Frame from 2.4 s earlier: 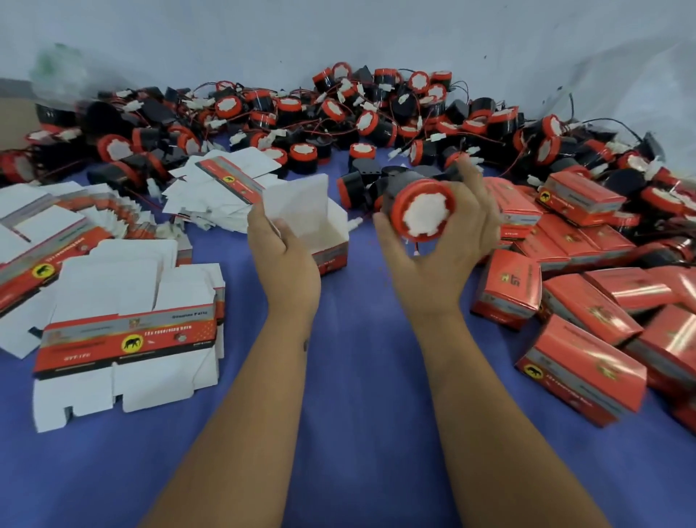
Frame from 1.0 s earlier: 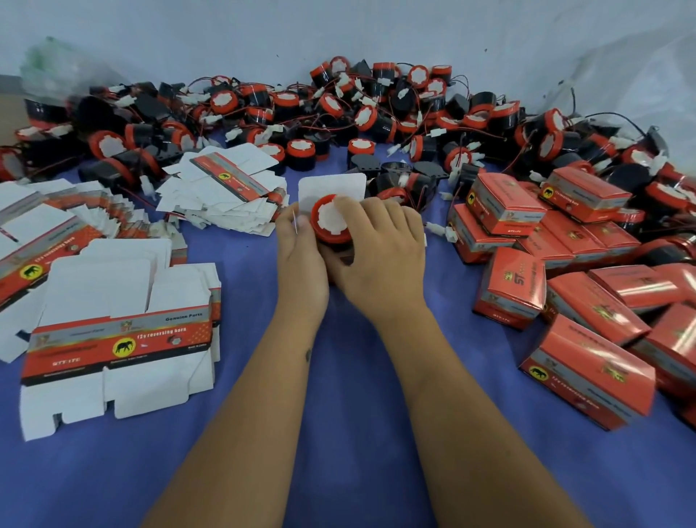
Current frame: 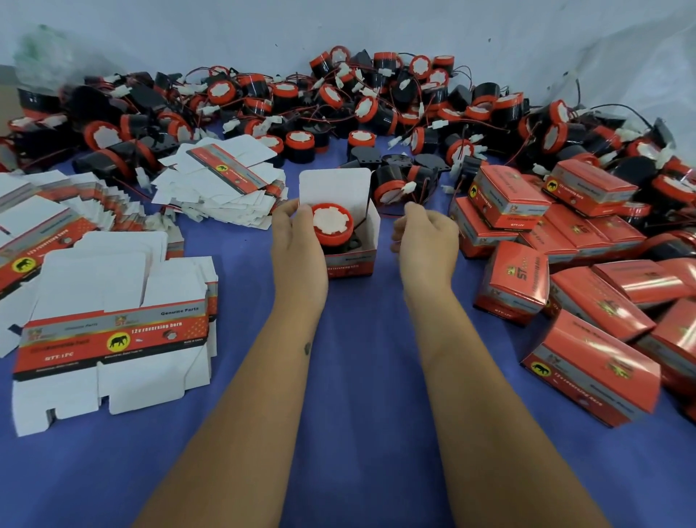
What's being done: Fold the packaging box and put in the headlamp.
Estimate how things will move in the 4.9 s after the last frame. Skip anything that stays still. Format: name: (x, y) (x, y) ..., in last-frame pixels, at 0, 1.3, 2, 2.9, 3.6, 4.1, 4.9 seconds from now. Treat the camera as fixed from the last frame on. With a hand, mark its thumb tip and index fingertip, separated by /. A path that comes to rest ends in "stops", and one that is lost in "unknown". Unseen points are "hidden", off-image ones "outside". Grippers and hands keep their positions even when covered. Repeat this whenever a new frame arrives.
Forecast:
red cardboard packaging box: (340, 240) (345, 244) (347, 243) (341, 249) (345, 243) (353, 253) (486, 277)
red and black wired headlamp: (332, 225) (332, 236) (346, 243) hidden hidden hidden hidden
left hand: (302, 207)/(312, 201) (329, 227)/(319, 201) (328, 213)/(326, 200) (327, 225)/(327, 213) (334, 238)/(340, 218) (318, 209)/(344, 218) (263, 212)/(259, 170)
right hand: (410, 210)/(401, 230) (349, 207)/(340, 202) (362, 232)/(360, 231) (380, 251)/(350, 229) (359, 234)/(356, 222) (371, 224)/(381, 247) (388, 232)/(402, 216)

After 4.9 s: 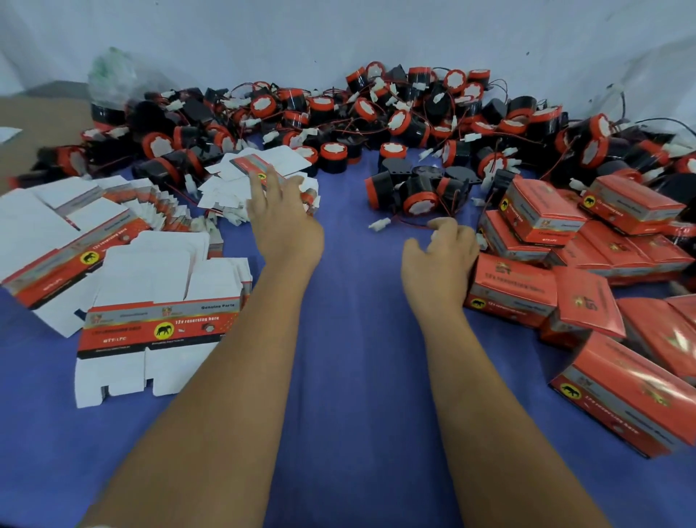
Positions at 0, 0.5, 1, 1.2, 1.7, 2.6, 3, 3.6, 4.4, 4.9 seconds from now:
red cardboard packaging box: (259, 169) (340, 171) (365, 204) (379, 206) (403, 228) (373, 249) (374, 252) (378, 256) (368, 258) (368, 258)
left hand: (296, 218)/(294, 180) (337, 174)/(339, 190) (376, 189)/(368, 151) (408, 241)/(372, 145) (413, 277)/(394, 170) (315, 193)/(355, 209) (355, 212)/(381, 193) (367, 227)/(381, 197) (338, 221)/(361, 224) (346, 237)/(361, 213)
right hand: (415, 242)/(429, 227) (374, 233)/(386, 200) (389, 221)/(377, 242) (389, 225)/(383, 220) (430, 216)/(423, 230) (387, 228)/(387, 218) (381, 227)/(382, 207) (400, 210)/(390, 216) (379, 224)/(372, 224) (372, 247)/(376, 229)

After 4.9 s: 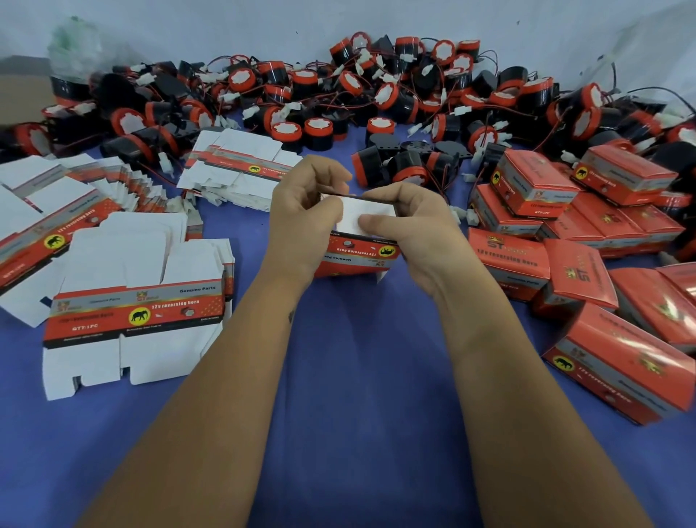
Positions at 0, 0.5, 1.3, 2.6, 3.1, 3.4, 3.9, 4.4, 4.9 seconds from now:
red cardboard packaging box: (357, 234) (359, 203) (360, 202) (313, 195) (342, 196) (325, 209) (311, 203) (310, 202) (320, 214)
red and black wired headlamp: (370, 167) (370, 167) (370, 167) (370, 167) (370, 167) (370, 167) (363, 158) (372, 116) (327, 170)
left hand: (332, 212)/(347, 185) (345, 206)/(353, 172) (353, 196)/(335, 161) unknown
right hand: (360, 222)/(364, 203) (398, 173)/(375, 168) (387, 188)/(377, 175) (336, 240)/(323, 208) (353, 230)/(338, 227) (376, 208)/(357, 199) (353, 175)/(363, 142) (378, 122)/(396, 104) (338, 175)/(346, 147)

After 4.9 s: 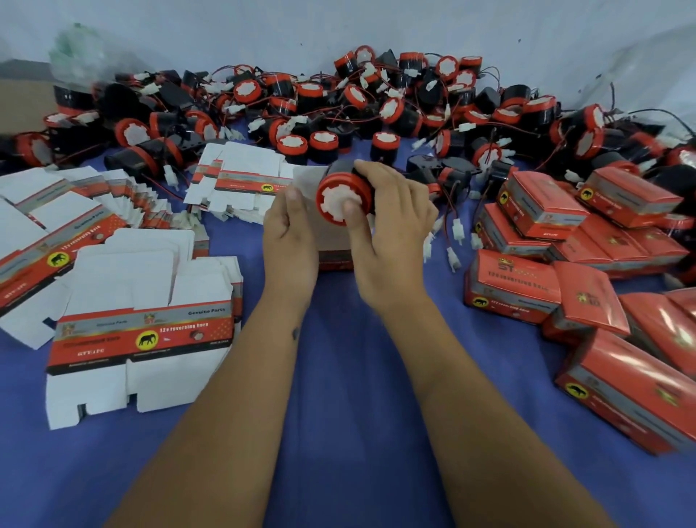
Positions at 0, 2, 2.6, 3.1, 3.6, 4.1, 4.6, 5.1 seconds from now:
red cardboard packaging box: (329, 234) hidden hidden (344, 236) stops
red and black wired headlamp: (344, 196) (330, 230) (331, 232) (332, 234) (332, 234) (330, 231) (335, 232) (336, 234)
right hand: (351, 197)/(359, 169) (332, 220)/(322, 217) unknown

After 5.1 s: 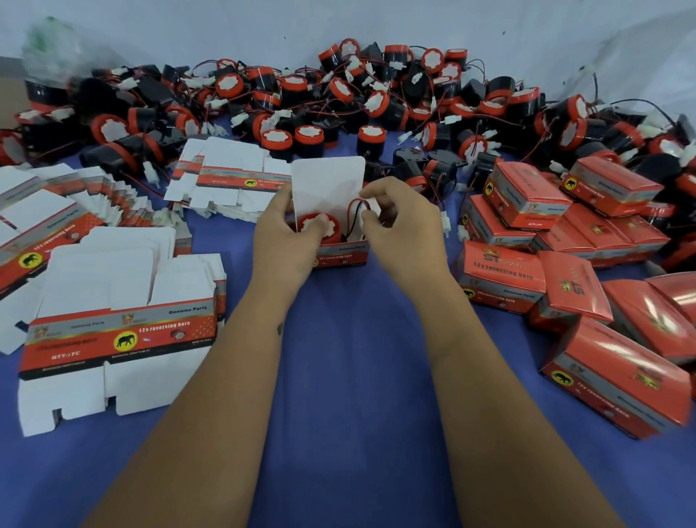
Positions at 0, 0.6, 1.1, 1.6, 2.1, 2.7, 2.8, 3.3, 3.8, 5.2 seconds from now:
red cardboard packaging box: (334, 229) (340, 230) (342, 231) (344, 237) (347, 236) (340, 234) (340, 234) (343, 231) (344, 230) (337, 228)
red and black wired headlamp: (321, 228) (335, 231) (335, 231) hidden hidden hidden hidden hidden hidden hidden
left hand: (320, 219)/(312, 186) (330, 211)/(311, 178) (322, 228)/(330, 183) (322, 217)/(317, 202) (336, 227)/(334, 203) (321, 231)/(322, 193) (323, 230)/(323, 195) (327, 224)/(319, 202) (341, 241)/(342, 212) (334, 232)/(344, 205)
right hand: (370, 212)/(360, 197) (363, 207)/(354, 228) (357, 226)/(356, 193) (373, 221)/(360, 208) (365, 227)/(352, 212) (353, 225)/(348, 201) (354, 221)/(348, 201) (364, 220)/(363, 206) (356, 230)/(366, 230) (364, 223)/(357, 214)

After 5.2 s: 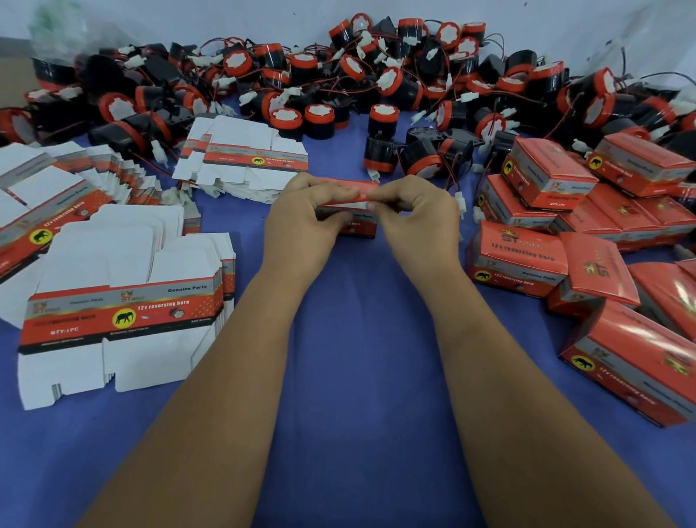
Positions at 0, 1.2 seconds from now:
left hand: (345, 212)/(355, 183) (353, 211)/(346, 171)
right hand: (376, 202)/(369, 193) (374, 219)/(358, 179)

